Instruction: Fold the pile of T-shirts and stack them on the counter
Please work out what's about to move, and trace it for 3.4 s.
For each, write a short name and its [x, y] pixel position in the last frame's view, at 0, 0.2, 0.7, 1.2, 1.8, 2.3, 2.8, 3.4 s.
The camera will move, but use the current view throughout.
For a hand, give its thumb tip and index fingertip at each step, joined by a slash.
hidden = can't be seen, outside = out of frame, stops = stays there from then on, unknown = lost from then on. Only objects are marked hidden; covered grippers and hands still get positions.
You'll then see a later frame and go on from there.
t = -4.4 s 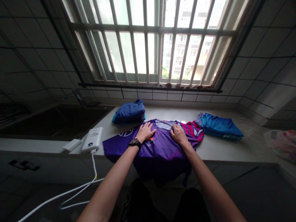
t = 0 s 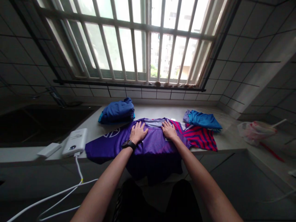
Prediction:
right hand: [162, 127]/[161, 123] [166, 123]/[164, 121] [207, 135]/[213, 136] [198, 123]/[202, 124] [166, 136]/[164, 131] stops

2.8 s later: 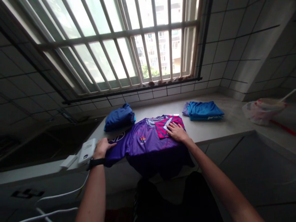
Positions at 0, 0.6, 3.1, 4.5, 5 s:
purple T-shirt with red striped sleeve: [154, 145] [160, 145] [159, 145] [162, 137] [161, 140]
right hand: [167, 131]/[165, 126] [166, 131]/[165, 126] [169, 124]/[171, 123] [181, 124]/[178, 125] [205, 137]/[197, 133]

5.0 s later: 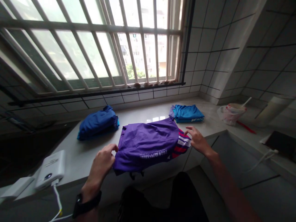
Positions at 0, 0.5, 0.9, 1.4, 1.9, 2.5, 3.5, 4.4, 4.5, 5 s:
purple T-shirt with red striped sleeve: [149, 145] [149, 144] [146, 141] [148, 141] [142, 141] [142, 142] [151, 145] [148, 158] [149, 150] [145, 136]
left hand: [113, 154]/[119, 151] [130, 149]/[128, 141] [129, 142]/[126, 136] [129, 145]/[126, 138] unknown
right hand: [189, 138]/[183, 135] [166, 139]/[167, 132] [161, 131]/[162, 126] [176, 132]/[181, 132] [162, 116]/[158, 111] [161, 147]/[157, 140] [172, 159]/[172, 157] [186, 167]/[176, 165] [184, 151]/[173, 146] [160, 144]/[158, 137]

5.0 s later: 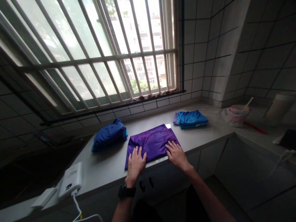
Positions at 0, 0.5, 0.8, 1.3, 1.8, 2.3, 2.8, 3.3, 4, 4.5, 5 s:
purple T-shirt with red striped sleeve: [152, 145] [149, 148] [157, 149] [156, 149] [158, 142] [151, 148] [152, 151] [154, 157] [150, 147] [151, 144] [152, 144]
left hand: [144, 155]/[141, 148] [155, 159]/[149, 157] [151, 173]/[151, 154] [138, 164]/[147, 159] [154, 141]/[153, 136] [153, 150]/[147, 150] [150, 155]/[147, 147] [136, 183]/[145, 160] [139, 145]/[139, 142] [148, 150]/[147, 150] [143, 139]/[144, 141]
right hand: [167, 152]/[164, 146] [170, 140]/[164, 139] [178, 151]/[167, 147] [172, 162]/[164, 160] [171, 136]/[169, 129] [164, 144]/[161, 140] [164, 145]/[161, 141] [171, 167]/[157, 158] [159, 142]/[159, 139] [160, 142]/[157, 142] [160, 145]/[158, 144]

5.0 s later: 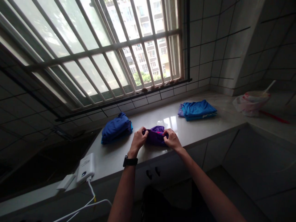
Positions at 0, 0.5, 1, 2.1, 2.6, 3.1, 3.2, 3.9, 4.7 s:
purple T-shirt with red striped sleeve: [156, 136] [156, 139] [153, 138] [113, 109] [119, 123] [118, 121] [111, 125] stops
left hand: [147, 132]/[148, 133] [153, 140]/[147, 133] [147, 144]/[148, 136] [107, 109]/[106, 108] [117, 124]/[120, 123] [122, 117]/[121, 115] [129, 116]/[128, 114] [152, 135]/[153, 135] [154, 136]/[155, 135]

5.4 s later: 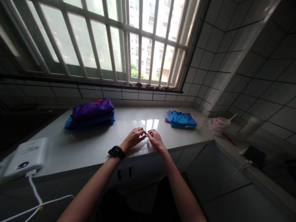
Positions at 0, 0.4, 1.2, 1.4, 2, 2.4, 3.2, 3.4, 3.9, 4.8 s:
bright blue T-shirt: [183, 119] [183, 119] [183, 119] [183, 119] [183, 119] [183, 119] [159, 119] [154, 127] [152, 127] [147, 132]
left hand: [146, 135]/[146, 136] [146, 135]/[146, 137] [146, 136]/[147, 138] [145, 136]/[147, 138] [142, 132]/[143, 134] [141, 132]/[143, 133] [140, 133]/[141, 134] [140, 134]/[141, 135] [142, 139]/[144, 141] [130, 196]/[139, 186]
right hand: [147, 134]/[147, 136] [147, 134]/[146, 136] [147, 134]/[147, 136] [147, 135]/[147, 136] [156, 125]/[155, 125] [176, 120]/[178, 119] [165, 98]/[163, 98] [158, 118]/[158, 113] [148, 134]/[149, 128] [149, 135]/[147, 134]

